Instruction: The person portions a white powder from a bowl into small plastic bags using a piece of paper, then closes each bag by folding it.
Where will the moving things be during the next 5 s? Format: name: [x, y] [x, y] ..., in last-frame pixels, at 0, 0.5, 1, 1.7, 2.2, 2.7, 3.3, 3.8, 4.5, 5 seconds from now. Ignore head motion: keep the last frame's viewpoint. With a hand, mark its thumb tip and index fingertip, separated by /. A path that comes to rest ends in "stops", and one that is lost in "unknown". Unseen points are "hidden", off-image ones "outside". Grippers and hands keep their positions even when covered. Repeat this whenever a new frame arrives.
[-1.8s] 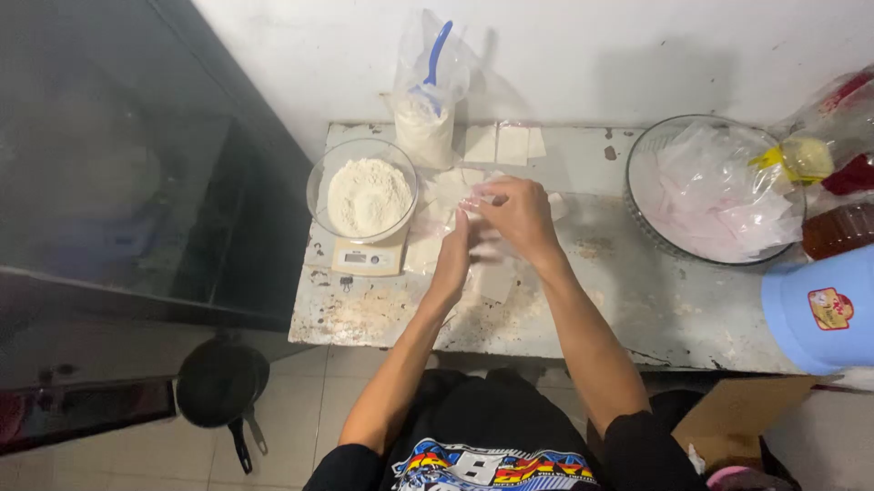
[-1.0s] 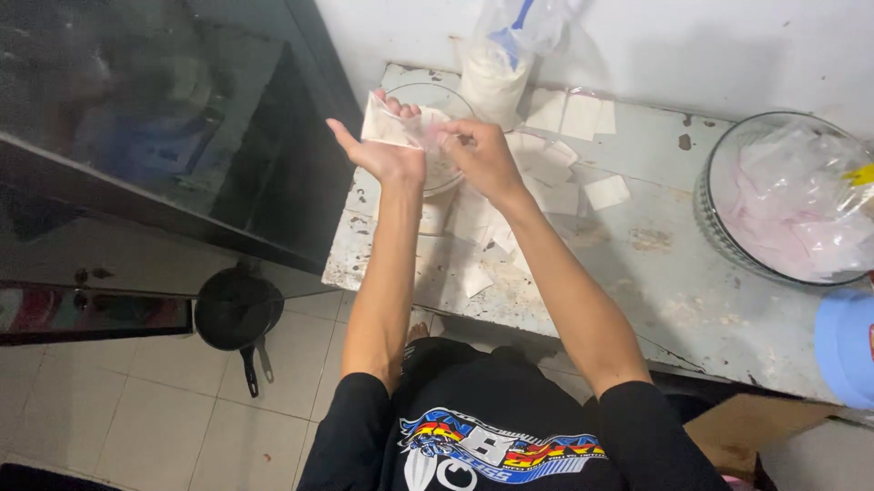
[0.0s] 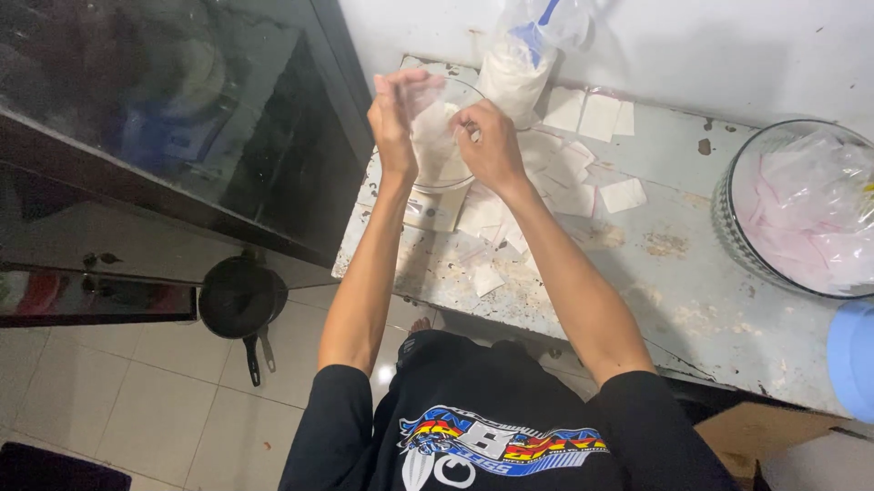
small clear zip bag: [434, 115] [434, 115] [440, 106] [452, 112] [565, 145] [665, 176] [733, 229] [813, 253] [856, 191] hidden
left hand: [378, 80]/[428, 78] [368, 125]/[381, 83] [382, 127]/[378, 94] [439, 127]/[440, 115] [553, 168]/[552, 173] [656, 216]/[644, 219] [738, 248]/[719, 249] [709, 252]/[702, 248] [637, 223]/[635, 224] [537, 200]/[540, 201]
right hand: [464, 130]/[455, 134] [460, 124]/[452, 125] [464, 120]/[457, 119] [475, 122]/[469, 121] [578, 170]/[576, 171] [676, 211]/[672, 212] [731, 254]/[726, 259] [830, 264]/[821, 262] [833, 199]/outside [842, 196]/[836, 172]

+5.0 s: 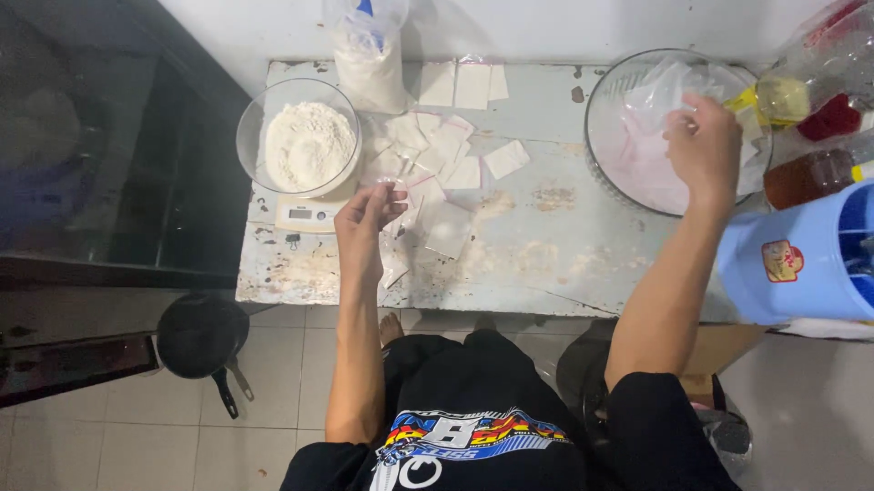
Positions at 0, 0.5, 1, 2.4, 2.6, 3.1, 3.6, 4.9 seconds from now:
small clear zip bag: hidden hidden [414, 203] [435, 189] [433, 192] [417, 200] [408, 195] [400, 193]
left hand: [383, 188]/[395, 187] [398, 180]/[409, 180] [371, 183]/[381, 181] [427, 189]/[427, 182] [427, 193]/[429, 184] [421, 188]/[418, 188] [404, 184]/[412, 182] [394, 184]/[398, 191]
right hand: [683, 122]/[679, 99] [720, 111]/[719, 89] [428, 203]/[418, 185] [453, 178]/[448, 170] [449, 191]/[445, 189] [428, 196]/[424, 194] [418, 195]/[416, 194] [404, 185]/[404, 185]

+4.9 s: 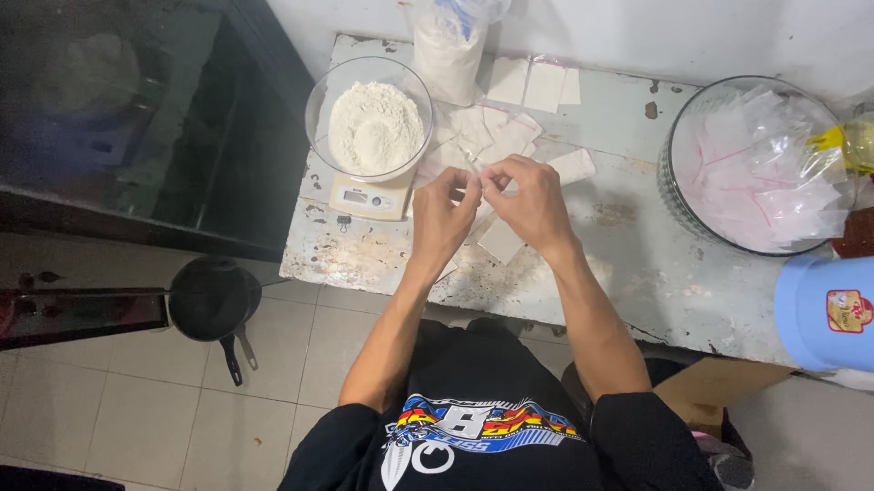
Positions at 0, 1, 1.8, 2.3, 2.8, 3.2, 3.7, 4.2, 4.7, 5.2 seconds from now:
small clear zip bag: [479, 188] [477, 178] [425, 143] [402, 134] [390, 129] [383, 129] [340, 97] [355, 99] [373, 86] [361, 114]
left hand: [478, 179]/[478, 186] [487, 184]/[485, 209] [367, 125]/[408, 108] [336, 124]/[381, 106] [324, 120]/[367, 100] [321, 121]/[363, 101] [279, 81]/[353, 77] [299, 66]/[365, 74] [283, 122]/[257, 80] [329, 142]/[318, 103]
right hand: [484, 181]/[484, 180] [485, 170]/[479, 171] [440, 154]/[441, 144] [470, 143]/[464, 132] [472, 147]/[464, 135] [474, 147]/[463, 139] [424, 123]/[411, 110] [382, 111]/[376, 109] [392, 114]/[386, 108] [377, 126]/[375, 122]

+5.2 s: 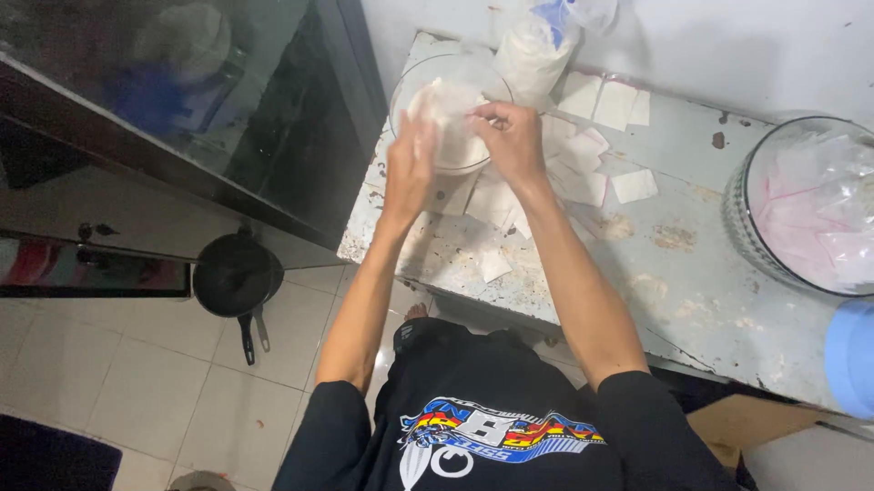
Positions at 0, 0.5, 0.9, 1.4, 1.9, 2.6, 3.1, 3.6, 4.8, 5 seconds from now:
small clear zip bag: [455, 106] [464, 123] [543, 131] [695, 202] [773, 235] [828, 241] [868, 246] [865, 242] hidden hidden
left hand: [433, 127]/[424, 89] [439, 124]/[434, 88] [513, 137]/[513, 132] [687, 203]/[681, 207] [758, 233]/[751, 238] [811, 240]/[793, 246] outside [865, 201]/[858, 201] [496, 218]/[498, 202] [504, 226]/[504, 207]
right hand: [469, 120]/[466, 116] [474, 131]/[472, 122] [548, 163]/[542, 157] [691, 217]/[679, 216] [786, 256]/[771, 258] [837, 253]/[825, 261] [863, 274]/[852, 283] outside/[868, 268] [537, 222]/[541, 206] [516, 209]/[531, 194]

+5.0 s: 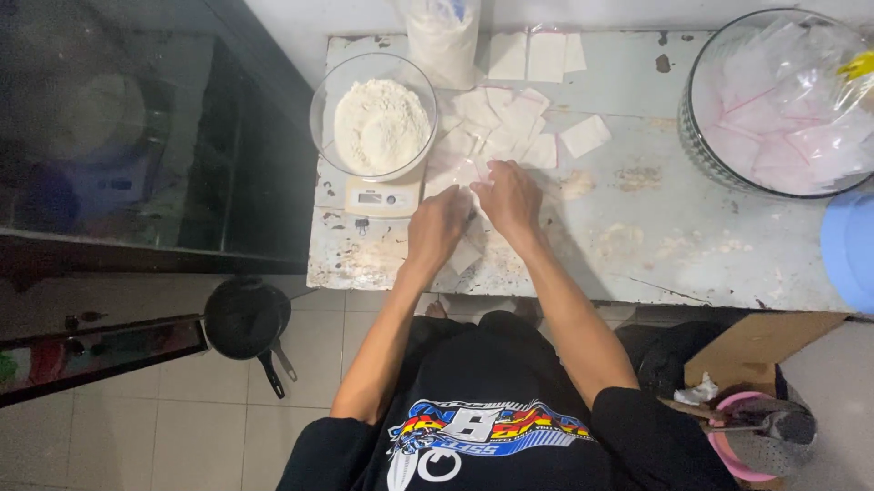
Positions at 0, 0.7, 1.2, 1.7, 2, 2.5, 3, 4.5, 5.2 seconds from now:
small clear zip bag: [468, 181] [526, 182] [569, 178] [554, 187] [518, 190] [484, 187] [519, 191] [521, 179] [491, 180]
left hand: [467, 209]/[464, 189] [528, 164]/[518, 162] [562, 148]/[548, 153] [549, 172]/[546, 167] [514, 176]/[512, 175] [482, 178]/[482, 178] [526, 180]/[514, 175] [507, 172]/[505, 172] [485, 160]/[492, 155]
right hand: [477, 187]/[489, 168] [540, 176]/[533, 173] [578, 182]/[574, 179] [551, 185]/[549, 182] [515, 192]/[517, 186] [485, 190]/[484, 176] [515, 191]/[510, 186] [522, 169]/[523, 169] [492, 162]/[489, 166]

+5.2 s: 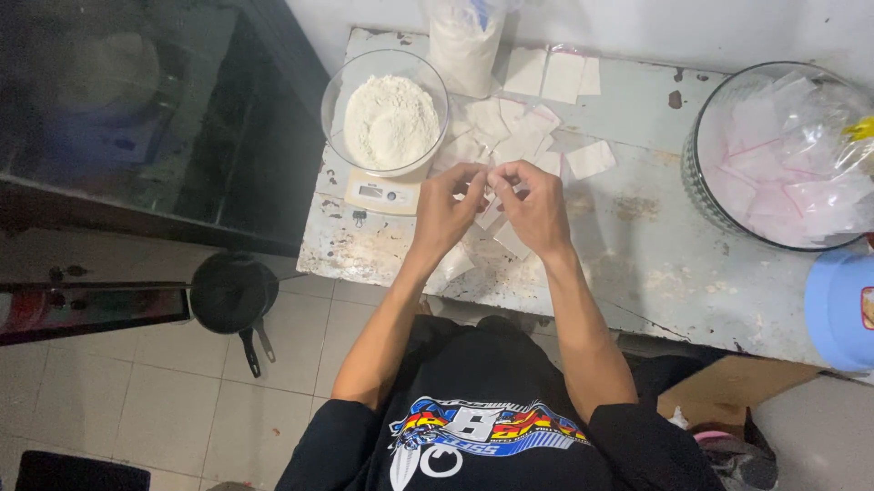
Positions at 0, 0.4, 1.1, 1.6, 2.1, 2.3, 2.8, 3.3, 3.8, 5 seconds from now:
small clear zip bag: [488, 194] [498, 180] [494, 175] [493, 166] [483, 174] [473, 174] [435, 150] [353, 95] [361, 94] [360, 93]
left hand: [484, 174]/[491, 170] [495, 177]/[494, 176] [492, 177]/[479, 190] [484, 173]/[475, 187] [485, 183]/[479, 192] [446, 166]/[494, 192] [409, 150]/[415, 148] [317, 97]/[327, 84] [324, 84]/[348, 83] [332, 105]/[349, 96]
right hand: [491, 177]/[488, 179] [503, 172]/[504, 174] [502, 178]/[506, 168] [505, 160]/[516, 150] [491, 162]/[496, 159] [490, 165]/[490, 162] [460, 158]/[463, 153] [411, 109]/[401, 99] [388, 107]/[386, 106] [387, 97]/[388, 102]

